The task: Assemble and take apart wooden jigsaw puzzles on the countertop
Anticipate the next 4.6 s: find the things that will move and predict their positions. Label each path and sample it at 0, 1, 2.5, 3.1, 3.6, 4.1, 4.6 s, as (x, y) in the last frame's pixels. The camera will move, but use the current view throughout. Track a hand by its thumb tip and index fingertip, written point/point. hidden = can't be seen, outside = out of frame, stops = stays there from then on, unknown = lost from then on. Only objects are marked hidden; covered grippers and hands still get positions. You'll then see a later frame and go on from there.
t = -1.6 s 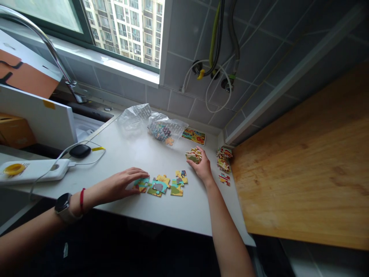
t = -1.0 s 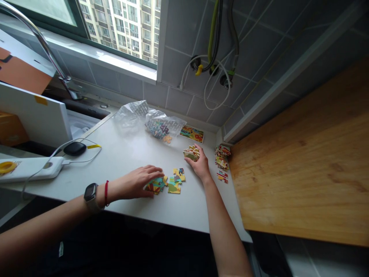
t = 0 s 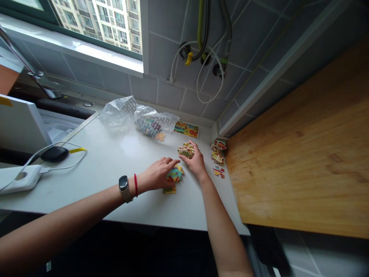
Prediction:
bunch of turquoise and yellow jigsaw pieces: (174, 177) (174, 179) (170, 187) (174, 155) (178, 155) hidden hidden
left hand: (173, 182)/(180, 165) (172, 185)/(181, 166) (163, 198)/(174, 178) (179, 160)/(176, 156) (181, 159)/(183, 148) (180, 161)/(181, 142) (181, 163)/(182, 144)
right hand: (180, 156)/(188, 141) (180, 156)/(187, 141) (180, 156)/(187, 141) (180, 157)/(187, 140) (178, 162)/(187, 138) (177, 156)/(184, 141) (172, 157)/(179, 142)

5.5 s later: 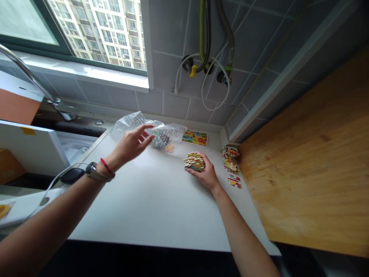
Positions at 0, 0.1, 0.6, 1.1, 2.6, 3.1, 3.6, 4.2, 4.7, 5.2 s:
thick stack of jigsaw pieces: (194, 162) (195, 161) (193, 159) (190, 159) (142, 191) (149, 188) (143, 175) (110, 159) (121, 147) (121, 147)
plain clear plastic bag: (127, 124) (127, 124) (128, 134) (125, 137) (110, 182) (130, 191) (141, 185) (106, 150) (123, 151) (123, 151)
left hand: (155, 137)/(154, 128) (148, 124)/(148, 114) (137, 119)/(131, 118) (140, 124)/(133, 122) (131, 216)/(141, 208) (142, 237)/(149, 231) (127, 200)/(135, 195) (89, 109)/(97, 113) (139, 157)/(133, 153) (182, 178)/(187, 163)
right hand: (187, 170)/(194, 153) (188, 169)/(196, 152) (189, 169)/(196, 153) (187, 171)/(194, 154) (123, 215)/(141, 181) (158, 187)/(153, 189) (113, 197)/(127, 180) (108, 168)/(90, 154) (185, 179)/(179, 178) (167, 196)/(180, 172)

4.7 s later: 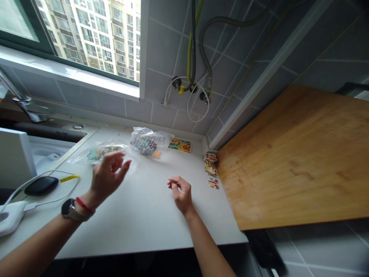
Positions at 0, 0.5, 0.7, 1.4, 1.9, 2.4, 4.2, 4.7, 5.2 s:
thick stack of jigsaw pieces: (104, 152) (104, 152) (104, 152) (104, 152) (104, 152) (104, 152) (108, 135) (111, 135) (111, 135)
plain clear plastic bag: (103, 155) (103, 155) (103, 155) (103, 155) (103, 155) (103, 155) (106, 138) (110, 140) (110, 140)
left hand: (130, 161)/(124, 158) (170, 181)/(173, 168) (162, 179)/(168, 168) (158, 170)/(161, 168) (164, 181)/(168, 183) (166, 185)/(167, 188) unknown
right hand: (172, 182)/(166, 182) (153, 201)/(167, 175) (142, 211)/(150, 174) (152, 179)/(149, 170) (176, 160)/(168, 168) (166, 163)/(164, 161) (110, 153)/(104, 141) (179, 157)/(174, 154) (206, 160)/(213, 155)

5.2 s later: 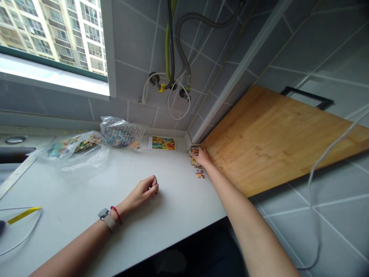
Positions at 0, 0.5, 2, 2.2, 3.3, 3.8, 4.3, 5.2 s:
small stack of red and yellow jigsaw pieces: (195, 151) (193, 151) (157, 181) stops
pale green jigsaw piece with red edge: hidden hidden (157, 177) (157, 178) (159, 179) (159, 176) (155, 179) (145, 168)
jigsaw piece with red and yellow roof: hidden hidden hidden hidden hidden (161, 180) (161, 177) (155, 167)
left hand: (159, 186)/(153, 190) (159, 181)/(152, 191) (152, 176)/(151, 170) (156, 191)/(156, 170) (157, 188)/(158, 178) (154, 180)/(157, 177) (157, 186)/(157, 176) (144, 169)/(146, 165)
right hand: (191, 154)/(197, 149) (189, 152)/(194, 150) (156, 197)/(153, 169) (158, 193)/(157, 168) (159, 192)/(159, 175) (160, 187)/(160, 172) (160, 186)/(159, 172) (159, 170)/(158, 161)

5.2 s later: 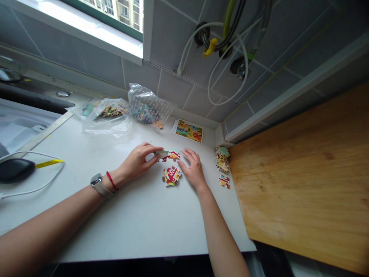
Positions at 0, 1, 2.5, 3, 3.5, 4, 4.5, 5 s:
red jigsaw piece with white barn window: (171, 173) (171, 173) (169, 171) (175, 161) (178, 157) (174, 160) stops
left hand: (161, 156)/(164, 151) (163, 160)/(165, 156) (162, 161)/(165, 157) (160, 158)/(166, 156) (150, 160)/(161, 159) (154, 160)/(165, 154) (155, 160)/(165, 155) (155, 160)/(164, 151)
right hand: (177, 161)/(179, 151) (173, 161)/(171, 157) (171, 180)/(171, 169) (176, 167)/(176, 160) (180, 164)/(179, 157) (177, 165)/(173, 160) (177, 167)/(173, 163) (177, 166)/(177, 159)

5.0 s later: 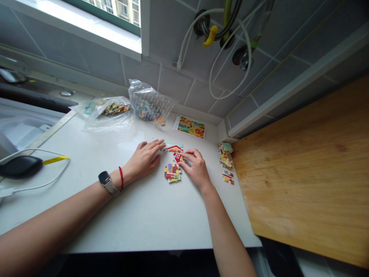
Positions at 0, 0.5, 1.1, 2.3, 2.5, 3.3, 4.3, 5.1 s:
red jigsaw piece with white barn window: (178, 156) (178, 154) (174, 154) (167, 154) (165, 154) (165, 155) (165, 155) (169, 154)
left hand: (158, 156)/(167, 147) (166, 159)/(169, 150) (167, 161)/(169, 151) (158, 161)/(165, 161) (159, 161)/(165, 162) (152, 153)/(162, 147) (164, 163)/(166, 153) (162, 168)/(171, 166)
right hand: (180, 161)/(179, 155) (181, 157)/(181, 155) (181, 159)/(179, 156) (178, 161)/(174, 154) (177, 162)/(174, 154) (174, 165)/(174, 153) (168, 164)/(170, 152) (185, 155)/(180, 153)

